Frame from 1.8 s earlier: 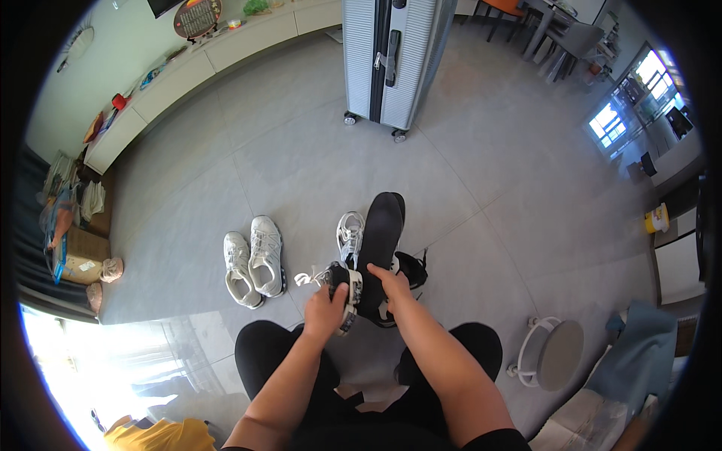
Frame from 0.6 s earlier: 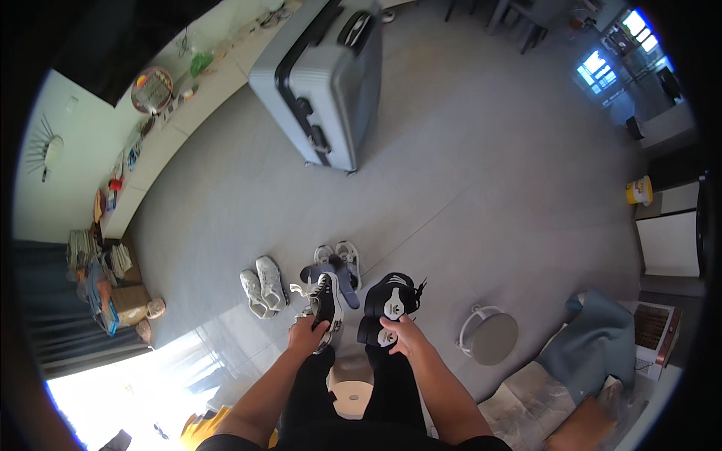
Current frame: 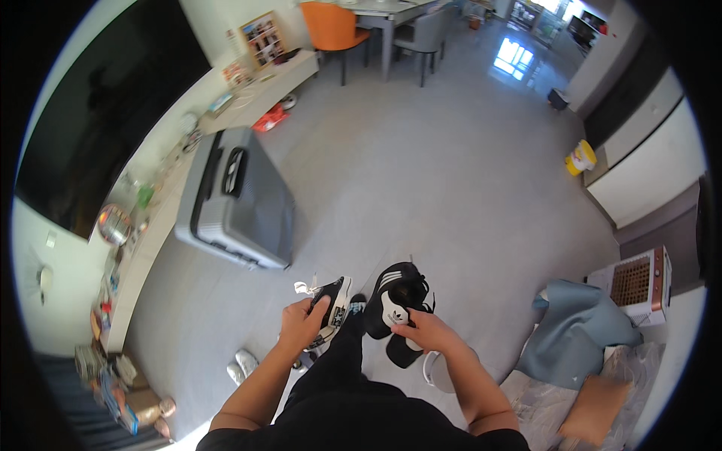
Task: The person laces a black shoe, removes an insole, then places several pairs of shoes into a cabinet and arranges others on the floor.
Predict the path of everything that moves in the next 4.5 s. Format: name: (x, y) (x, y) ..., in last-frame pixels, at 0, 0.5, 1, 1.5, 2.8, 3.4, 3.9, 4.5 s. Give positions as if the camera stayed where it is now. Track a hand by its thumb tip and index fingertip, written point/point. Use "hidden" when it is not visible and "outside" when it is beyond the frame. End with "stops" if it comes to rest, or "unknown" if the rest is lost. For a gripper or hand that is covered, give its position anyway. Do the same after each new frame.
black sneaker with three white stripes: (404, 347) (478, 185) (535, 109) (559, 81) (603, 59) (598, 53) (603, 67) (612, 78)
black sneaker with three white stripes: (394, 298) (481, 169) (521, 104) (550, 81) (589, 64) (601, 61) (608, 74) (615, 86)
black canvas shoe with white laces: (331, 307) (453, 154) (498, 100) (535, 71) (588, 68) hidden hidden hidden
left hand: (327, 302)/(320, 314) (456, 163)/(437, 162) (504, 108)/(488, 103) (535, 73)/(537, 70) (589, 63)/(589, 70) (597, 56)/(600, 63) (602, 69)/(603, 72) (610, 82)/(611, 86)
right hand: (392, 328)/(399, 320) (481, 199)/(482, 200) (528, 113)/(520, 122) (547, 80)/(548, 92) (596, 66)/(597, 64) (597, 62)/(598, 61) (603, 75)/(601, 74) (624, 88)/(625, 90)

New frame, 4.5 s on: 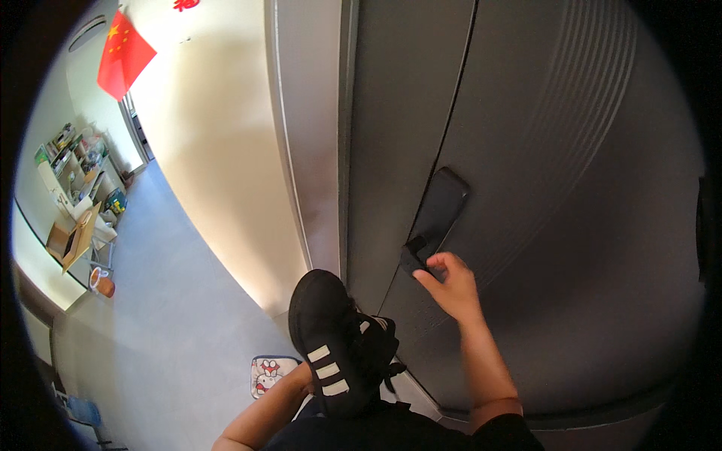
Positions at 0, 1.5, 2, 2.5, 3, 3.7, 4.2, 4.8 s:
black sneaker with three white stripes: (333, 344) (372, 324) (394, 307) (392, 264) (383, 267) (439, 254) (489, 236) (542, 234)
black sneaker with three white stripes: (376, 342) (413, 345) hidden hidden hidden (472, 254) (514, 241) (557, 248)
dark entrance door: (553, 225) (579, 191) (524, 135) (501, 128) (511, 144) (589, 191) (620, 252) (639, 299)
left hand: (346, 358)/(359, 349) (379, 340)/(388, 343) (395, 318)/(404, 319) (380, 284)/(393, 288) (374, 288)/(385, 287) (441, 260)/(452, 260) (495, 241)/(502, 246) (543, 235)/(544, 243)
right hand: (419, 273)/(431, 262) (385, 269)/(403, 275) (400, 240)/(406, 253) (415, 241)/(423, 249) (417, 237)/(425, 244) (499, 214)/(506, 216) (560, 239)/(570, 241) (597, 269)/(608, 274)

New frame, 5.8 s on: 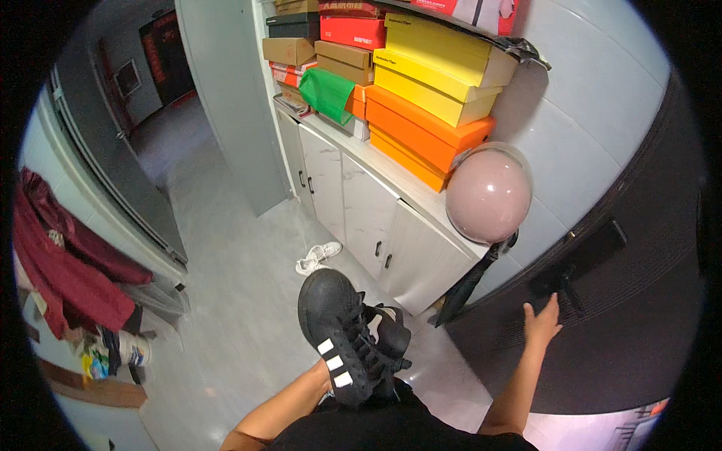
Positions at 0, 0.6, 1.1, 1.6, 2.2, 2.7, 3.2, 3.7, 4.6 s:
black sneaker with three white stripes: (341, 336) (283, 233) (281, 193) (296, 230) (335, 247) (346, 268) (328, 282) (329, 316) (325, 317)
black sneaker with three white stripes: (389, 334) (330, 264) (318, 234) (319, 268) (351, 282) (363, 289) (328, 295) (321, 303) (326, 308)
black canvas shoe with white laces: hidden hidden hidden hidden hidden hidden (312, 277) (315, 283) (313, 293)
white marble-look cabinet door: (422, 259) (422, 259) (422, 259) (430, 269) (427, 295) (422, 309) stops
white marble-look cabinet door: (367, 216) (367, 216) (367, 216) (367, 216) (367, 216) (367, 216) (367, 216) (367, 216) (380, 210)
left hand: (359, 335)/(374, 333) (309, 265)/(322, 270) (301, 238)/(311, 248) (304, 260)/(309, 270) (338, 265)/(341, 275) (342, 286)/(343, 296) (325, 305)/(319, 310) (305, 325)/(306, 316) (383, 255)/(387, 243)
right hand: (527, 308)/(555, 294) (347, 264)/(359, 253) (316, 241)/(326, 232) (380, 256)/(392, 263) (371, 295)/(379, 296) (349, 327)/(371, 328) (308, 321)/(322, 324) (314, 336)/(328, 353) (387, 255)/(400, 250)

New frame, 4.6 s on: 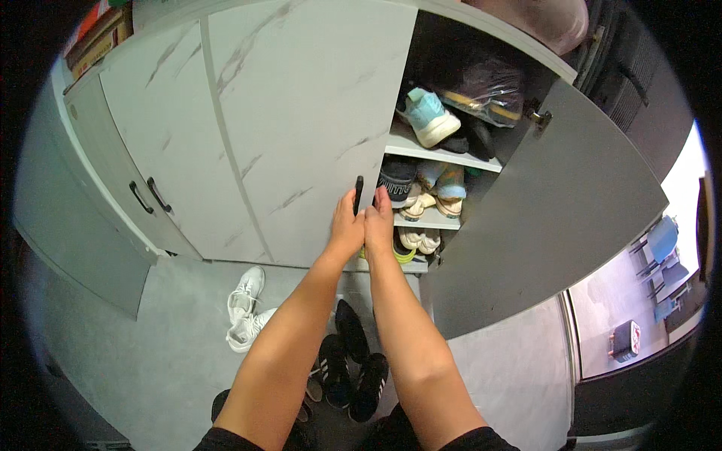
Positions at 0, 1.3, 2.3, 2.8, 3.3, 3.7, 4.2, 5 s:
white marble-look cabinet door: (307, 141) (167, 167) stops
black sneaker with white lettering: (397, 180) (397, 180) (396, 188) (397, 249) (433, 392) (463, 395) (469, 385) (469, 385)
black sneaker with white lettering: hidden (345, 178) (346, 187) (340, 245) (391, 385) (436, 385) (447, 370) (447, 370)
white sneaker with cream sole: hidden (274, 185) (274, 185) (274, 185) (274, 185) (274, 185) (274, 185) (277, 171)
left hand: (362, 212)/(353, 189) (261, 307)/(249, 299) (346, 237)/(349, 221) (338, 317)/(342, 299) (404, 405)/(412, 389) (422, 419)/(428, 407) (407, 344)/(408, 333) (306, 191)/(291, 170)
right hand: (367, 207)/(378, 187) (360, 203)/(370, 177) (390, 233)/(383, 210) (376, 314)/(380, 288) (430, 404)/(426, 382) (437, 426)/(442, 411) (417, 382)/(418, 372) (327, 258)/(325, 245)

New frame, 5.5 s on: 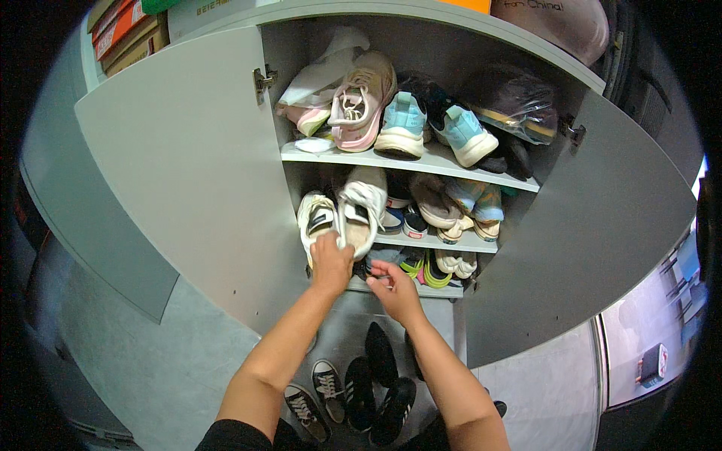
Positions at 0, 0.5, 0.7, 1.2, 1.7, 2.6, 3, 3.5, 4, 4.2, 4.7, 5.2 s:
black sneaker with three white stripes: (393, 412) (393, 412) (393, 412) (393, 412) (393, 412) (393, 412) (393, 412) (393, 412) (393, 412) (393, 412) (395, 413) (382, 440)
white sneaker with cream sole: (318, 225) (319, 228) (318, 229) (319, 231) (321, 237) (468, 391) (510, 383) (498, 365) (491, 373) stops
white sneaker with cream sole: (361, 210) (385, 239) (384, 243) (384, 245) (385, 249) (495, 399) (535, 383) (522, 363) (516, 368) stops
left hand: (352, 255)/(348, 248) (350, 279)/(349, 276) (346, 283)/(346, 277) (342, 284)/(346, 275) (336, 290)/(349, 268) (474, 415)/(485, 386) (483, 420)/(498, 396) (496, 388)/(499, 365) (418, 403)/(419, 390) (359, 419)/(354, 408) (361, 448)/(355, 436) (362, 438)/(345, 427)
right hand: (368, 282)/(373, 264) (354, 278)/(367, 254) (352, 285)/(364, 259) (356, 287)/(354, 281) (367, 296)/(362, 290) (463, 422)/(470, 399) (504, 401)/(509, 392) (495, 371)/(498, 367) (466, 399)/(472, 398) (405, 436)/(407, 428) outside/(369, 432) (383, 444)/(388, 413)

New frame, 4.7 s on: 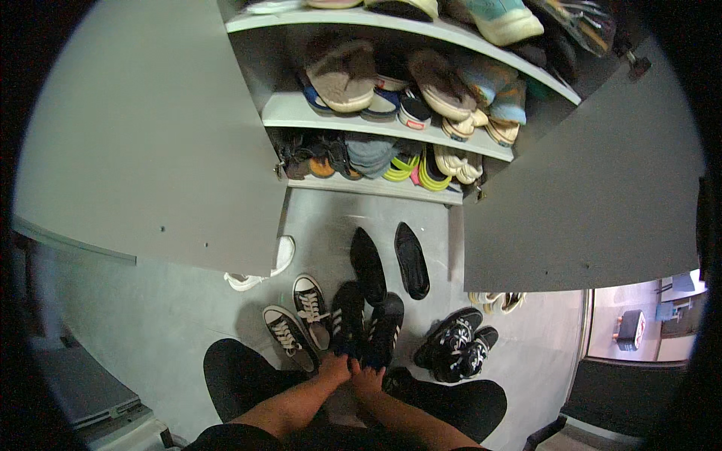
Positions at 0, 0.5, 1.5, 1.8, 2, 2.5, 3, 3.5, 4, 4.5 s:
black sneaker with three white stripes: (382, 333) (372, 383) (396, 131) (385, 77) (341, 55) (313, 71) (337, 64) stops
black sneaker with three white stripes: (347, 321) (351, 320) (295, 89) (289, 76) (281, 68) (271, 85) stops
black canvas shoe with white laces: (311, 310) (311, 310) (311, 310) (311, 310) (311, 310) (311, 310) (314, 309) (319, 308) (447, 214) (458, 101)
black canvas shoe with white laces: (290, 337) (290, 337) (290, 337) (290, 337) (290, 337) (290, 337) (288, 333) (297, 326) (386, 229) (406, 80)
left hand: (349, 372)/(342, 358) (350, 380)/(330, 363) (318, 126)/(285, 120) (308, 98)/(275, 89) (285, 84)/(261, 51) (278, 122)/(256, 89) (304, 349)/(295, 346) (312, 343)/(307, 341) (372, 272)/(366, 263) (389, 85)/(384, 75)
right hand: (354, 376)/(356, 354) (373, 387)/(377, 348) (388, 237)/(373, 185) (373, 141)/(355, 105) (334, 94)/(323, 78) (320, 85)/(335, 52) (324, 352)/(323, 341) (326, 350)/(329, 337) (431, 304)/(448, 294) (437, 168)/(443, 155)

